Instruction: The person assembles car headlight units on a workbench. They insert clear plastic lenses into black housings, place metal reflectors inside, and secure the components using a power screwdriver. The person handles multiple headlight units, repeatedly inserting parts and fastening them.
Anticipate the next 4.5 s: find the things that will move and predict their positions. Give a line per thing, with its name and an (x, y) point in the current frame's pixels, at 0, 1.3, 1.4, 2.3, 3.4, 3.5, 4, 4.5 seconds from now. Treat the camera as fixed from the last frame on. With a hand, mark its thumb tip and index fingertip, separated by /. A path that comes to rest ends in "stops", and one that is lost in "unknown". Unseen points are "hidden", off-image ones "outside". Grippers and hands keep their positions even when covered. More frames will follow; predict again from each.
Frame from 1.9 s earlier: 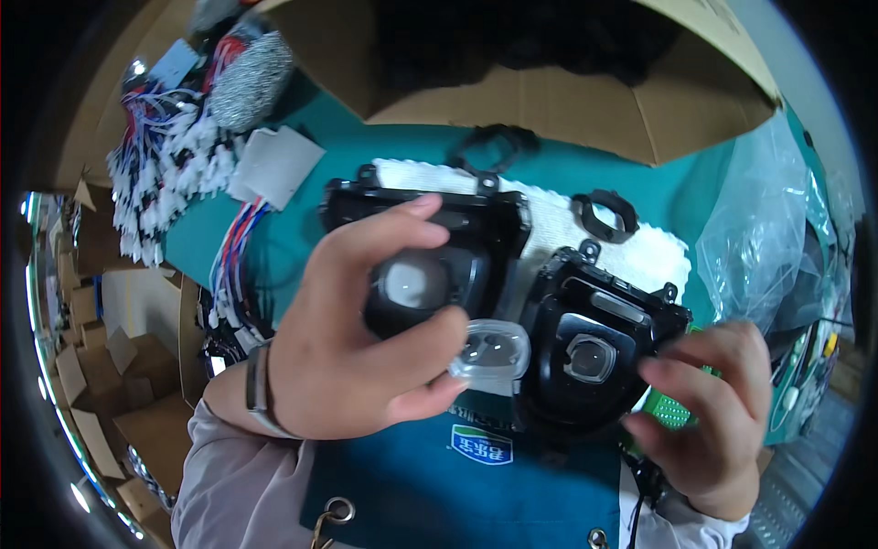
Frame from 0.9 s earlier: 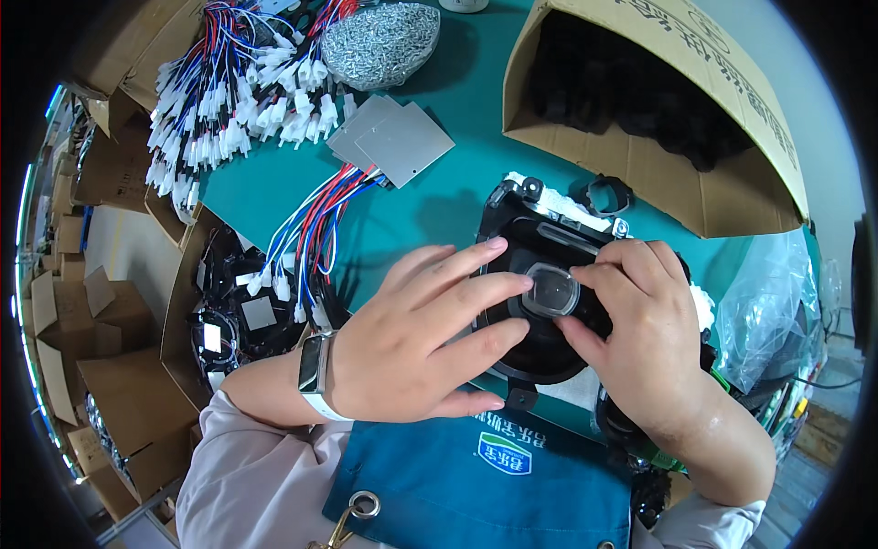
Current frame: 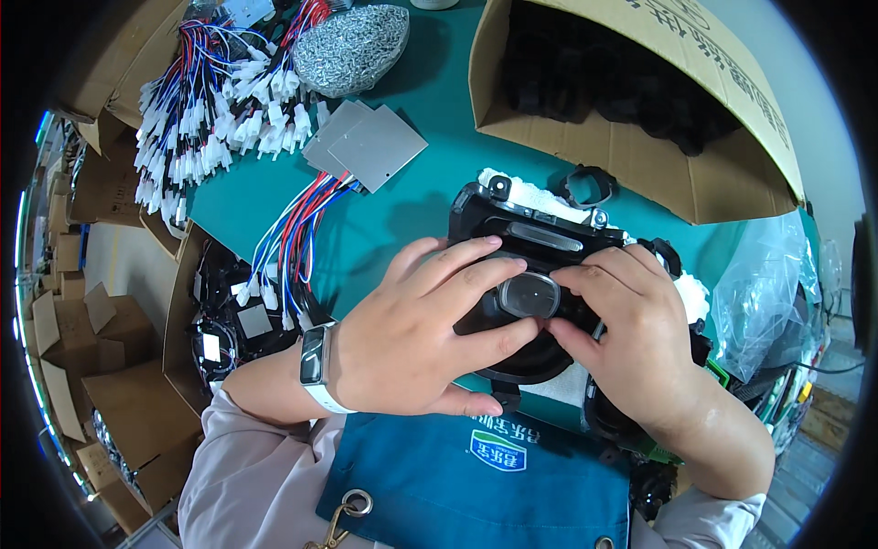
black headlight housing: (528, 288) (542, 321) (542, 321) (542, 321) (542, 321) (542, 321) (532, 286) (529, 288)
black retaining ring: (590, 185) (603, 183) (650, 179) (629, 362) hidden hidden hidden hidden
black retaining ring: (663, 257) (663, 257) (663, 257) (646, 241) (550, 334) (553, 335) (529, 281) (529, 285)
left hand: (492, 411)/(523, 332) (491, 397)/(542, 294) (511, 351)/(542, 229) (633, 219)/(635, 210) (527, 338)/(521, 313) (536, 356)/(532, 290) (493, 337)/(510, 238) (496, 342)/(508, 235)
right hand: (573, 329)/(572, 282) (626, 199)/(612, 155) (669, 208)/(667, 152) (642, 392)/(659, 352) (569, 401)/(556, 368) (574, 393)/(580, 373) (566, 310)/(568, 295) (567, 311)/(570, 294)

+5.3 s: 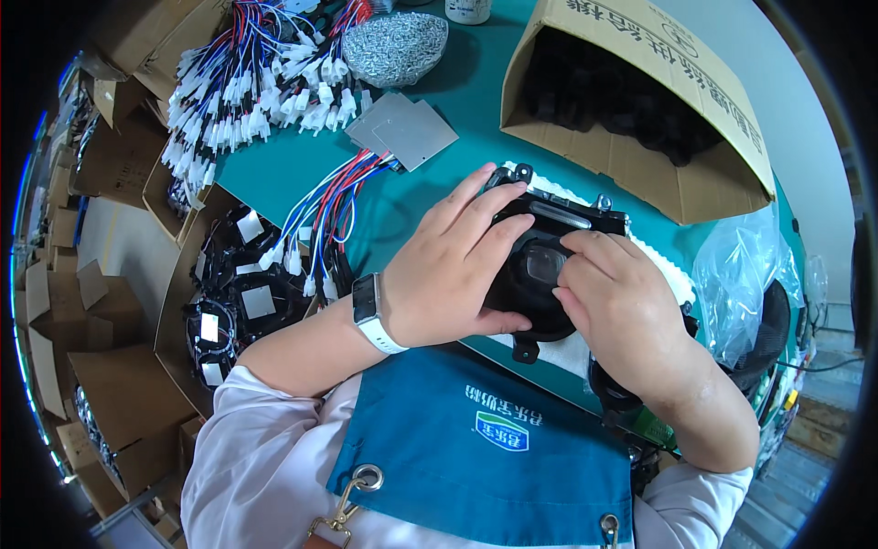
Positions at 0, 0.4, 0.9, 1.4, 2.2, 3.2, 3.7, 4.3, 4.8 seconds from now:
black headlight housing: (617, 384) (617, 384) (617, 384) (632, 345) (636, 345) stops
metal plate with wires: (418, 135) (418, 135) (418, 135) (418, 135) (408, 140) outside outside (621, 318) (640, 336)
black power screwdriver: (745, 411) (745, 411) (745, 411) (745, 411) (736, 397) (750, 489) (756, 439) (764, 420) (767, 473)
left hand: (515, 320)/(528, 220) (514, 320)/(530, 222) (524, 405)/(553, 350) (552, 388)/(572, 376) (378, 164)/(425, 109) outside unknown
right hand: (579, 297)/(573, 275) (570, 304)/(570, 275) (649, 369)/(671, 322) (636, 371)/(644, 335) (721, 404)/(744, 396) (756, 532)/(787, 469) (756, 470)/(775, 402) (755, 409)/(780, 388) (775, 500)/(818, 433)

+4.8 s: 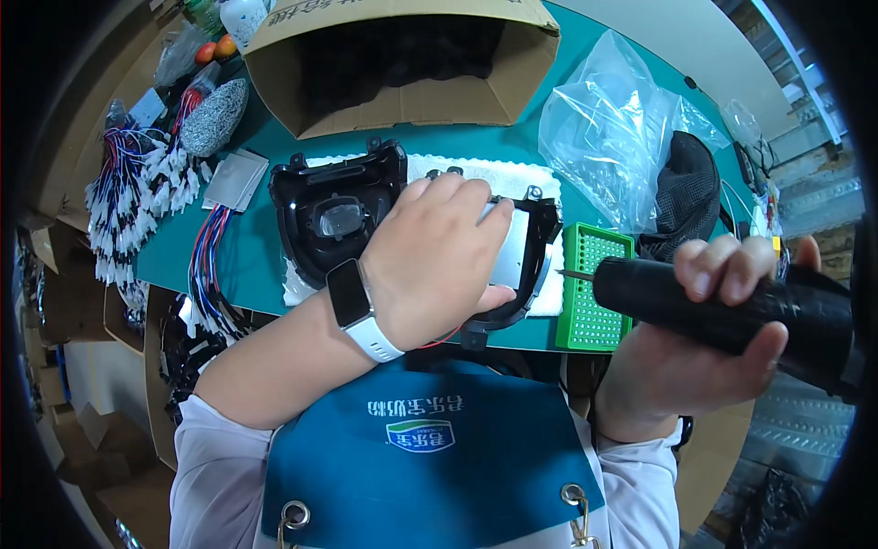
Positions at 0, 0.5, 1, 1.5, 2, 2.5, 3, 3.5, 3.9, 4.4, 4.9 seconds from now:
black headlight housing: (501, 254) (504, 258) (507, 260) (497, 273) (499, 296) (499, 296) (501, 299) (503, 293) (514, 285) (520, 276) (522, 275)
metal plate with wires: (502, 247) (509, 248) (514, 247) (502, 261) (504, 286) (506, 291) (510, 298) (515, 287) (527, 278) (535, 274) (537, 273)
black power screwdriver: (727, 313) (671, 243) (650, 231) (737, 300) (702, 317) (675, 286) (670, 281) (681, 298) (699, 323) (532, 294) (503, 289)
left hand: (490, 289)/(501, 210) (498, 282)/(506, 209) (498, 279)/(510, 219) (505, 294)/(509, 226) (462, 379)/(501, 317) (461, 381)/(496, 326) (455, 365)/(493, 330) (470, 332)/(505, 321) (493, 325)/(516, 312) (514, 335)/(514, 314) (516, 335)/(515, 313)
right hand: (781, 350)/(795, 223) (706, 241)/(724, 130) (616, 222)/(667, 128) (790, 342)/(795, 204) (719, 328)/(743, 248) (705, 338)/(729, 230) (707, 310)/(730, 218) (701, 280)/(745, 245) (790, 367)/(819, 263) (664, 381)/(715, 203) (627, 369)/(693, 204)

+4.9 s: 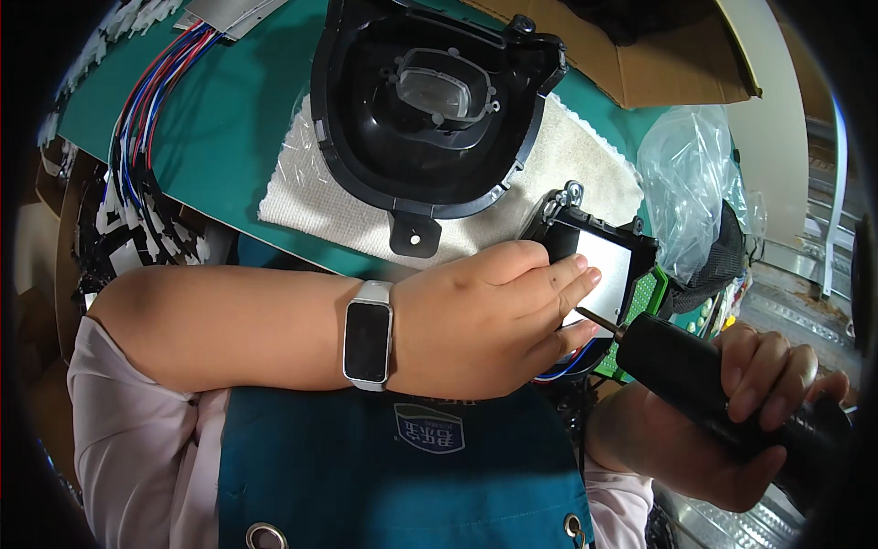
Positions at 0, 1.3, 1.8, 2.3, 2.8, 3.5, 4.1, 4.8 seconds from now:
black headlight housing: (432, 104) (432, 104) (432, 104) (432, 104) (445, 107) (572, 265) stops
black headlight housing: (590, 283) (416, 530) (39, 274) hidden hidden hidden hidden hidden
clear plastic lens: (435, 91) (435, 91) (435, 91) (435, 91) (448, 108) (500, 237) (500, 237) hidden
black retaining ring: (438, 89) (438, 89) (438, 89) (438, 89) (448, 108) (500, 237) (500, 237) hidden
metal plate with wires: (239, 11) (239, 11) (239, 11) (239, 11) (239, 11) (233, 6) outside (579, 248)
black power screwdriver: (727, 398) hidden hidden hidden (714, 435) (716, 427) (720, 401) (741, 426)
left hand: (554, 342)/(563, 319) (334, 512)/(343, 469) (46, 286)/(45, 293) unknown
right hand: (756, 483)/(822, 391) (750, 418)/(790, 351) unknown

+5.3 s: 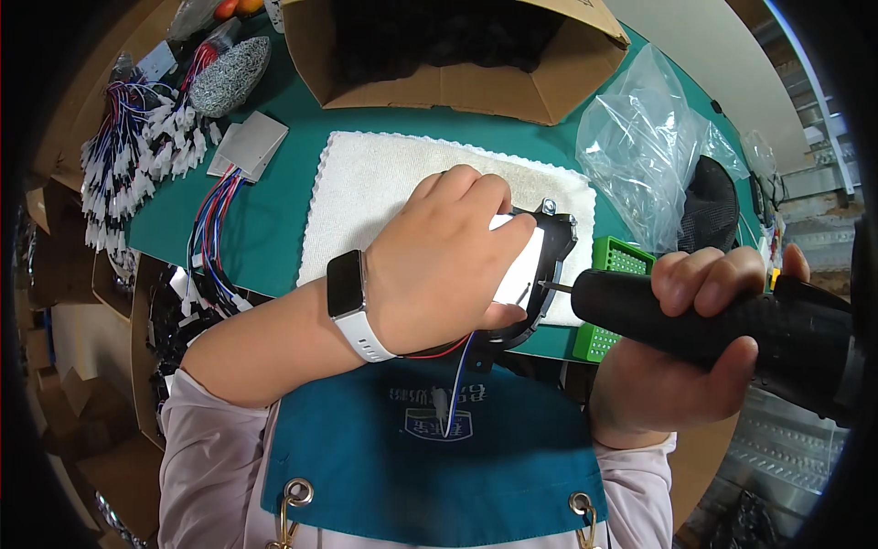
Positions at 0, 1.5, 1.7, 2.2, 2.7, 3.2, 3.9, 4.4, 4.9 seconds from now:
black headlight housing: (501, 274) (494, 268) (492, 268) (489, 273) (493, 263) (494, 251) (489, 247) (493, 250) (486, 248)
metal plate with wires: (512, 261) (503, 259) (496, 252) (493, 264) (512, 264) (518, 253) (515, 250) (514, 246) (494, 239)
black power screwdriver: (720, 332) (736, 356) (722, 355) (714, 331) (743, 383) (561, 274) (433, 246) (422, 237) (723, 276)
left hand: (501, 303)/(524, 224) (517, 305)/(518, 218) (478, 339)/(513, 251) (416, 341)/(489, 289) (460, 305)/(501, 290) (484, 306)/(496, 283) (487, 304)/(482, 287) (472, 304)/(487, 282) (476, 361)/(512, 326)
right hand: (753, 378)/(780, 236) (749, 364)/(771, 302) (723, 361)/(751, 301) (719, 333)/(752, 286) (773, 434)/(820, 351) (705, 399)/(761, 186) (610, 375)/(644, 120) (649, 469)/(628, 64) (717, 266)/(749, 245)

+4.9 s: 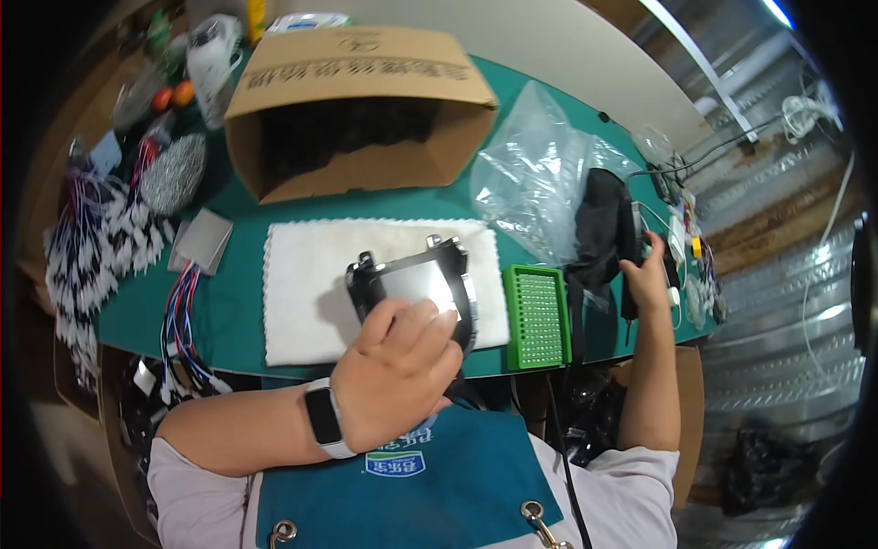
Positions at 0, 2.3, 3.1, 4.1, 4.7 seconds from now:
black power screwdriver: (632, 261) (608, 257) stops
left hand: (428, 392)/(449, 354) (267, 387)/(220, 289) (296, 303)/(283, 282) (285, 300)/(270, 280) (279, 304)/(265, 284)
right hand: (624, 255)/(649, 227) (645, 271)/(661, 259) (652, 254)/(658, 250) (650, 280)/(653, 258) (654, 270)/(659, 257)

